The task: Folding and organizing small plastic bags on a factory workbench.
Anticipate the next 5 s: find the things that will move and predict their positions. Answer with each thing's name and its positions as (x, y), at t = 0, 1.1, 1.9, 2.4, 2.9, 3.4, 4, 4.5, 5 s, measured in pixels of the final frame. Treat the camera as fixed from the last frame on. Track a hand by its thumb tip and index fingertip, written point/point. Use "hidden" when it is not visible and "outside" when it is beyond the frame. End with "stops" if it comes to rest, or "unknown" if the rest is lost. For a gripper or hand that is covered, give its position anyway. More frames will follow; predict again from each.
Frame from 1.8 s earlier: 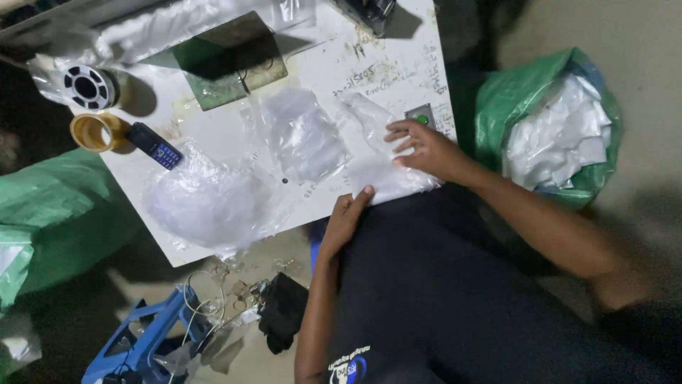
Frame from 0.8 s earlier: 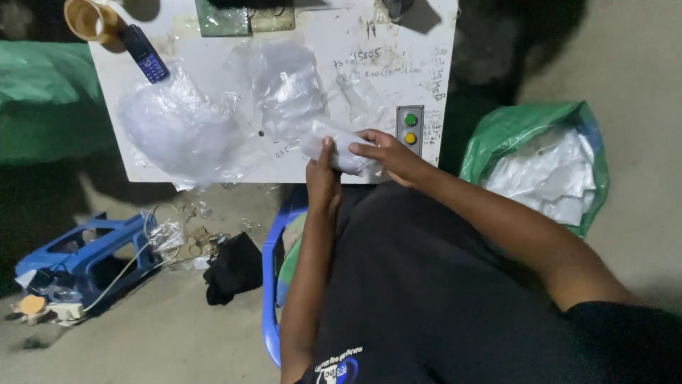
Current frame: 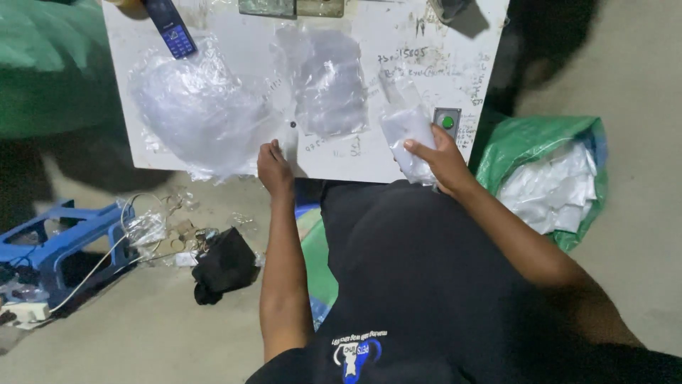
folded bundle of white plastic bags: (410, 142) (381, 145) (414, 165) (403, 141) (391, 158) (396, 178) (398, 177) (397, 152) (407, 153)
left hand: (274, 141)/(276, 151) (360, 139)/(354, 140) (399, 146)/(396, 147) (397, 162)/(389, 151) (385, 153)/(381, 138) (384, 172)/(381, 166) (391, 168)/(382, 168) (384, 154)/(388, 156) (399, 158)/(402, 160)
right hand: (401, 140)/(409, 129) (391, 149)/(395, 134) (406, 152)/(410, 138) (418, 131)/(415, 126) (396, 176)/(392, 153) (395, 169)/(396, 162) (400, 155)/(399, 147) outside (440, 65)/(438, 76)

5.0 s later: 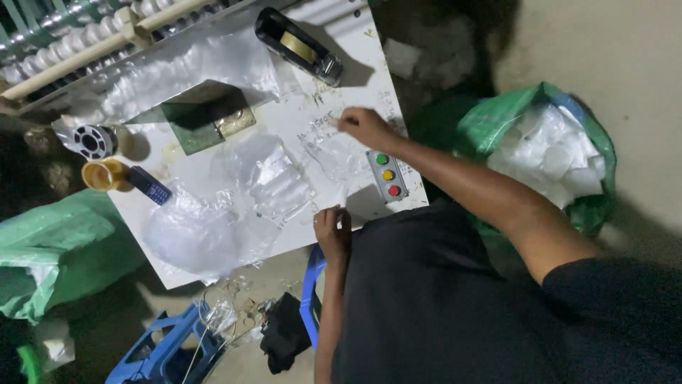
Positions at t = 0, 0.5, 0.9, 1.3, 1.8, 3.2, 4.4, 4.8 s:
folded bundle of white plastic bags: (346, 205) (378, 207) (551, 185) hidden hidden hidden hidden hidden
stack of translucent plastic bags: (271, 178) (271, 178) (271, 178) (270, 166) (300, 201) (287, 207) (303, 196) (290, 210)
small clear plastic sleeve: hidden hidden hidden hidden (236, 242) (236, 242) (255, 229) (244, 224)
left hand: (342, 211)/(343, 213) (358, 193)/(354, 193) (309, 195)/(310, 198) (272, 168)/(225, 174) (297, 224)/(286, 212) (277, 209)/(293, 208) (256, 228)/(257, 231) (265, 216)/(263, 219)
right hand: (338, 123)/(344, 131) (364, 192)/(376, 179) (526, 171)/(530, 164) (354, 177)/(340, 163) (327, 169)/(330, 164) (289, 212)/(295, 198) (295, 203)/(305, 193) (288, 217)/(291, 206)

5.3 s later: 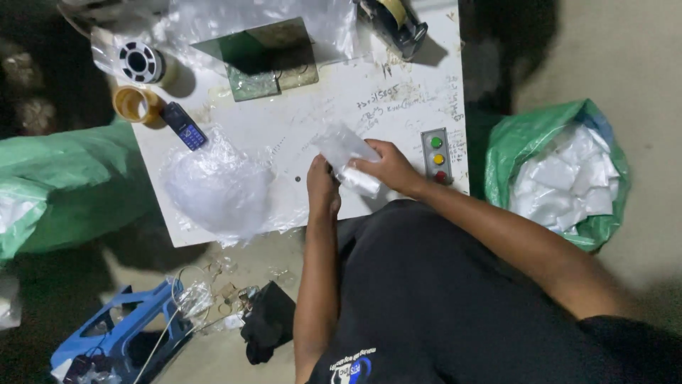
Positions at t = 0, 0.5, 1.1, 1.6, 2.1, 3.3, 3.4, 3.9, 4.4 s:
stack of translucent plastic bags: (350, 160) (364, 147) (360, 169) (370, 180) (376, 160) (372, 181) (368, 168) (364, 176) (348, 172)
left hand: (324, 150)/(332, 154) (333, 147)/(343, 154) (348, 157)/(346, 163) (363, 170)/(358, 169) (364, 142)/(362, 147) (373, 162)/(366, 160) (356, 168)/(347, 156) (363, 186)/(357, 165) (352, 191)/(339, 169)
right hand: (352, 160)/(352, 155) (360, 149)/(361, 139) (362, 175)/(357, 165) (361, 159)/(363, 153) (366, 160)/(362, 153) (363, 169)/(361, 176) (375, 153)/(366, 162) (397, 166)/(397, 156) (438, 176)/(440, 170)

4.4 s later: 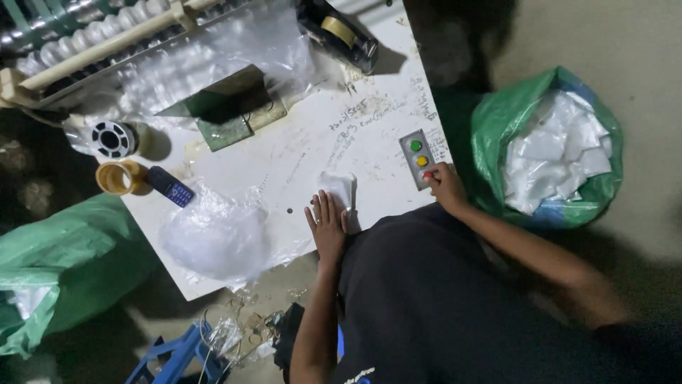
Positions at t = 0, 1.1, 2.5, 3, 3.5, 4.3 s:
stack of translucent plastic bags: (338, 194) (339, 207) (354, 216) (329, 200) (342, 192) (521, 161)
left hand: (346, 211)/(329, 194) (332, 205)/(321, 191) (344, 205)/(339, 207) (319, 202)/(318, 203) (344, 196)/(344, 200) (388, 180)/(382, 183)
right hand: (428, 178)/(428, 172) (337, 198)/(330, 191) (353, 190)/(351, 184) (362, 46)/(377, 52) (355, 129)/(360, 138) (520, 157)/(539, 157)

